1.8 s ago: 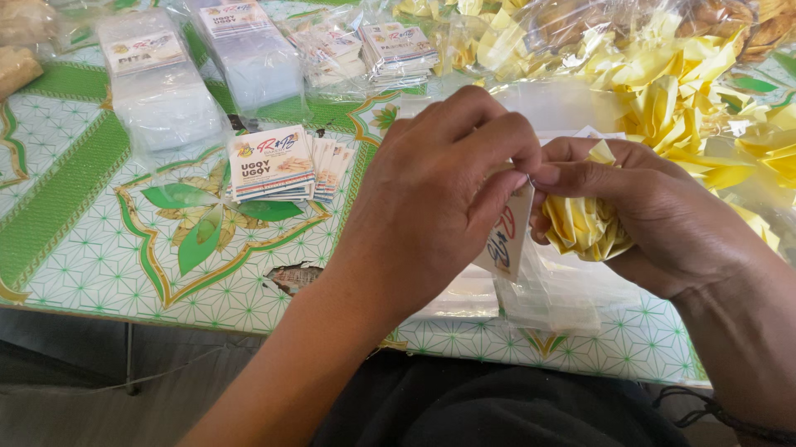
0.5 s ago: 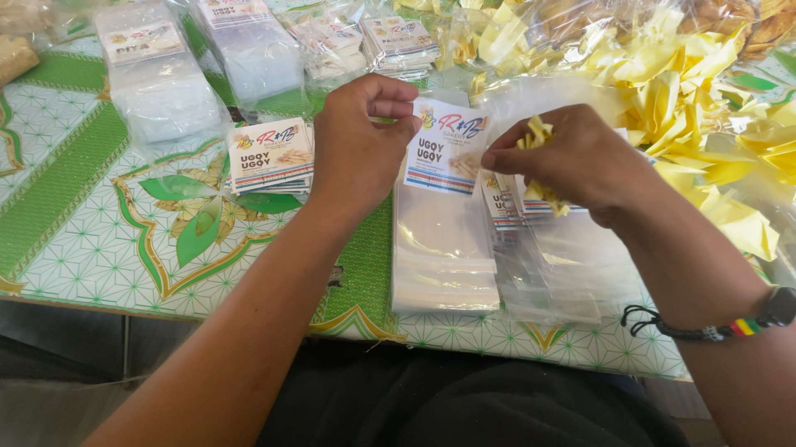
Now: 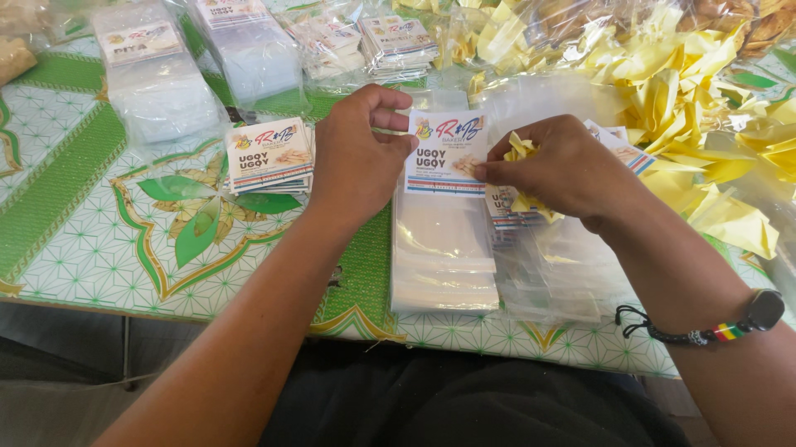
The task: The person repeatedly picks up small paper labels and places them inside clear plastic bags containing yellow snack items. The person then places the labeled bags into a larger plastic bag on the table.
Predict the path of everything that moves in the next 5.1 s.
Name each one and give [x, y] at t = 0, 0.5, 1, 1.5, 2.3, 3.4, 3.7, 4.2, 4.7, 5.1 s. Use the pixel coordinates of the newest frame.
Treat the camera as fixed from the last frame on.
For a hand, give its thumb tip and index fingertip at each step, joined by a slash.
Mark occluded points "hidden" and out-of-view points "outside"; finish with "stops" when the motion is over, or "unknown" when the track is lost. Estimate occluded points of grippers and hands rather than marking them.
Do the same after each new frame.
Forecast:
wad of yellow backing paper: [527, 178] [507, 169] [510, 193] [510, 266] [716, 254] [579, 115] [585, 166] [594, 172] [580, 166] [551, 163]
Ugoy Ugoy sticker label: [446, 154] [442, 167] [440, 172] [445, 186] [573, 175] hidden hidden hidden hidden hidden
Ugoy Ugoy sticker label: [269, 154] [269, 154] [269, 154] [268, 152] [266, 150] [459, 157] [442, 158] [466, 168] [462, 171] [464, 185]
clear plastic bag: [443, 217] [443, 217] [443, 217] [440, 213] [579, 206] hidden hidden hidden hidden hidden
left hand: [411, 142]/[406, 107] [418, 182]/[413, 146] [433, 199]/[399, 126] [290, 86]/[270, 60] [267, 152]/[211, 156] [465, 114]/[455, 102] [482, 122]/[450, 113] [505, 127]/[473, 124] [504, 138]/[475, 129] [510, 148]/[488, 126]
right hand: [478, 175]/[494, 173] [471, 196]/[491, 174] [470, 226]/[462, 170] [484, 268]/[496, 259] [659, 273]/[652, 227] [501, 105]/[506, 95] [535, 122]/[522, 123] [543, 137]/[530, 137] [519, 152]/[518, 153] [505, 156]/[507, 163]

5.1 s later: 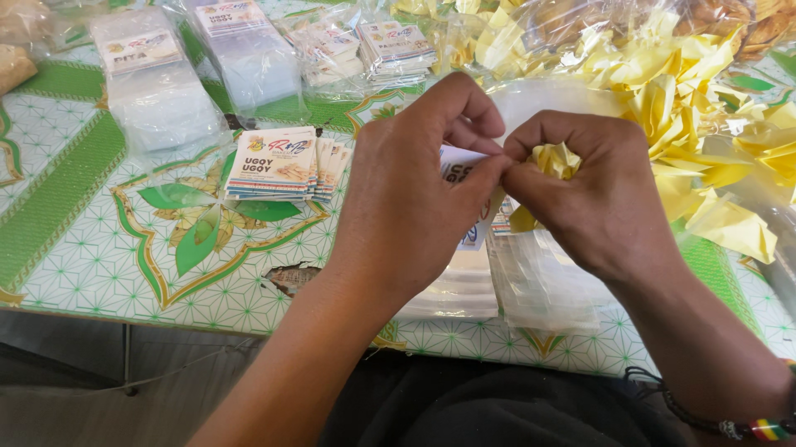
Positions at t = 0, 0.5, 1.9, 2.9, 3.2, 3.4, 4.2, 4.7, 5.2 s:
wad of yellow backing paper: [550, 170] [566, 177] [597, 156] [521, 163] [540, 152] [552, 145] [528, 151] [506, 179] [507, 173]
Ugoy Ugoy sticker label: [464, 192] [465, 189] [440, 134] outside outside outside [448, 149] [440, 171] [442, 182]
left hand: [510, 156]/[487, 134] [499, 154]/[484, 129] [402, 111]/[383, 82] outside [560, 11]/outside [510, 1]/outside [411, 144]/[407, 114] [416, 183]/[402, 132] [418, 182]/[401, 127]
right hand: [505, 163]/[506, 169] [521, 164]/[520, 172] [556, 139]/[574, 100] [521, 77]/[460, 83] [544, 48]/[498, 69] [548, 47]/[546, 100] [478, 172]/[492, 174] [466, 200]/[490, 175] [466, 195]/[485, 147]

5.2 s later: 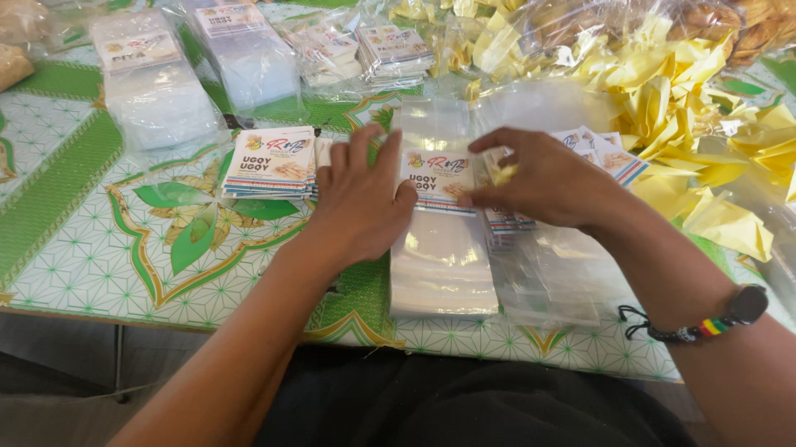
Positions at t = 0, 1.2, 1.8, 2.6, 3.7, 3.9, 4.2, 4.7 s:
wad of yellow backing paper: [502, 171] [587, 132] [492, 211] [542, 170] [532, 179] [540, 190] [575, 125] [539, 170]
Ugoy Ugoy sticker label: [438, 181] [509, 131] [534, 167] stops
Ugoy Ugoy sticker label: [270, 159] [266, 154] [431, 143] [433, 165] [440, 187] [481, 206] [469, 126] [438, 157]
clear plastic bag: [440, 217] [519, 172] [548, 212] [548, 212] [548, 212] [548, 212] [548, 212] hidden
left hand: [414, 181]/[397, 127] [226, 126]/[215, 133] [393, 121]/[409, 128] [454, 132]/[441, 113] [468, 148]/[454, 122] [474, 166]/[477, 155] [420, 114]/[408, 108] [399, 157]/[391, 126]
right hand: [462, 194]/[481, 146] [549, 116]/[552, 127] [485, 231]/[491, 210] [492, 141]/[483, 143] [491, 163]/[488, 169] [512, 155]/[483, 152] [589, 45]/[576, 55] [483, 165]/[501, 179]

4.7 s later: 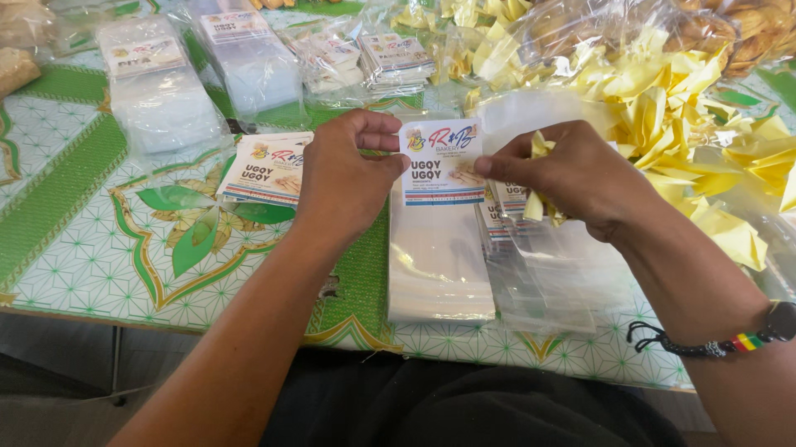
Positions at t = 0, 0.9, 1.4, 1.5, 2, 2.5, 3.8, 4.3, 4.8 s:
wad of yellow backing paper: [541, 178] [501, 197] [504, 285] [510, 278] [694, 230] [546, 139] [538, 187] [590, 134] [531, 186]
Ugoy Ugoy sticker label: [442, 163] [436, 198] [441, 207] [439, 212] [560, 175] stops
Ugoy Ugoy sticker label: [266, 168] [266, 168] [266, 168] [277, 167] [264, 166] [459, 192] [457, 207] [436, 139] [439, 155]
clear plastic bag: [438, 221] [438, 221] [434, 225] [435, 224] [567, 219] stops
left hand: [403, 162]/[396, 132] [409, 203]/[394, 157] [268, 152]/[234, 138] [281, 169]/[228, 154] [230, 144]/[215, 147] [448, 133]/[451, 123] [489, 169]/[479, 139] [394, 129]/[389, 125] [403, 157]/[390, 126]
right hand: [486, 172]/[503, 185] [460, 224]/[463, 177] [473, 289]/[485, 278] [452, 295]/[474, 288] [627, 246]/[629, 211] [502, 123]/[492, 106] [503, 167]/[496, 173] [595, 79]/[594, 82] [486, 165]/[498, 171]

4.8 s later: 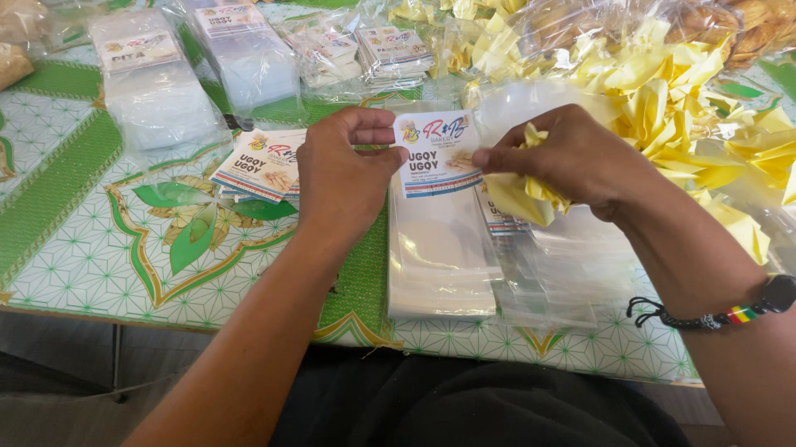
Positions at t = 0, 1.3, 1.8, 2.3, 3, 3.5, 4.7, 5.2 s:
wad of yellow backing paper: [530, 184] [513, 262] [499, 294] [714, 112] [506, 185] [517, 191] [535, 206] [547, 148]
Ugoy Ugoy sticker label: [438, 153] [435, 187] [439, 200] [547, 53] hidden hidden hidden [535, 180]
Ugoy Ugoy sticker label: [260, 163] [260, 163] [273, 163] [255, 146] [427, 199] [441, 200] [476, 228] [394, 134]
clear plastic bag: [439, 214] [439, 214] [434, 218] [588, 68] hidden hidden hidden [547, 223]
left hand: [401, 155]/[388, 124] [401, 187]/[375, 142] [268, 170]/[219, 148] [227, 130]/[218, 120] [435, 157]/[422, 153] [456, 152]/[441, 128] [481, 184]/[489, 168] [368, 121]/[356, 104]
right hand: [485, 163]/[498, 169] [470, 279]/[464, 250] [470, 293]/[483, 280] [650, 141]/[660, 118] [478, 163]/[464, 154] [478, 163]/[477, 167] [515, 166]/[498, 162] [524, 136]/[553, 106]

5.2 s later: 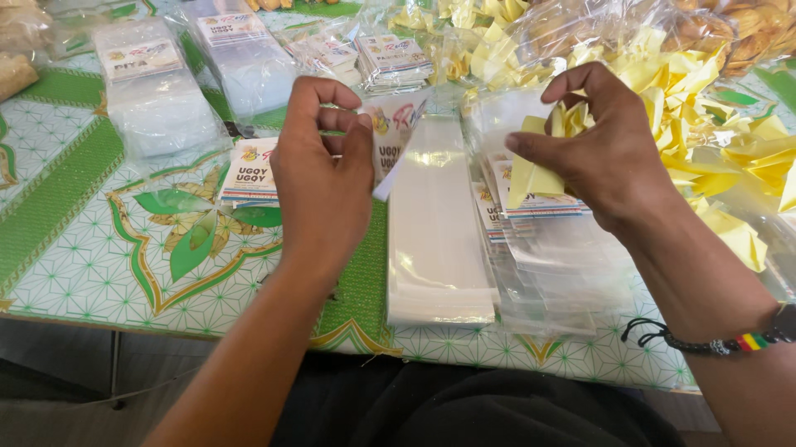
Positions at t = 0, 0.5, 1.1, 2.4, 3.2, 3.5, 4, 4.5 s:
wad of yellow backing paper: [547, 151] [533, 198] [523, 220] [642, 168] [506, 172] [504, 198] [523, 209] [517, 190]
Ugoy Ugoy sticker label: [396, 137] [438, 160] [439, 183] [535, 181] hidden hidden hidden hidden
Ugoy Ugoy sticker label: [252, 170] [252, 170] [252, 170] [270, 166] [435, 190] [436, 212] [441, 209] [448, 207]
clear plastic bag: [438, 217] [438, 217] [438, 217] [545, 205] hidden hidden hidden hidden
left hand: [369, 123]/[358, 107] [403, 159]/[399, 122] [411, 194]/[400, 142] [251, 166]/[217, 159] [427, 156]/[426, 138] [436, 170]/[423, 160] [466, 169]/[445, 158] [472, 170]/[455, 156]
right hand: [524, 139]/[552, 110] [479, 177]/[492, 181] [470, 212]/[488, 206] [571, 163]/[567, 157] [473, 136]/[461, 119] [458, 176]/[456, 175] [481, 181]/[480, 182] [485, 172]/[487, 175]

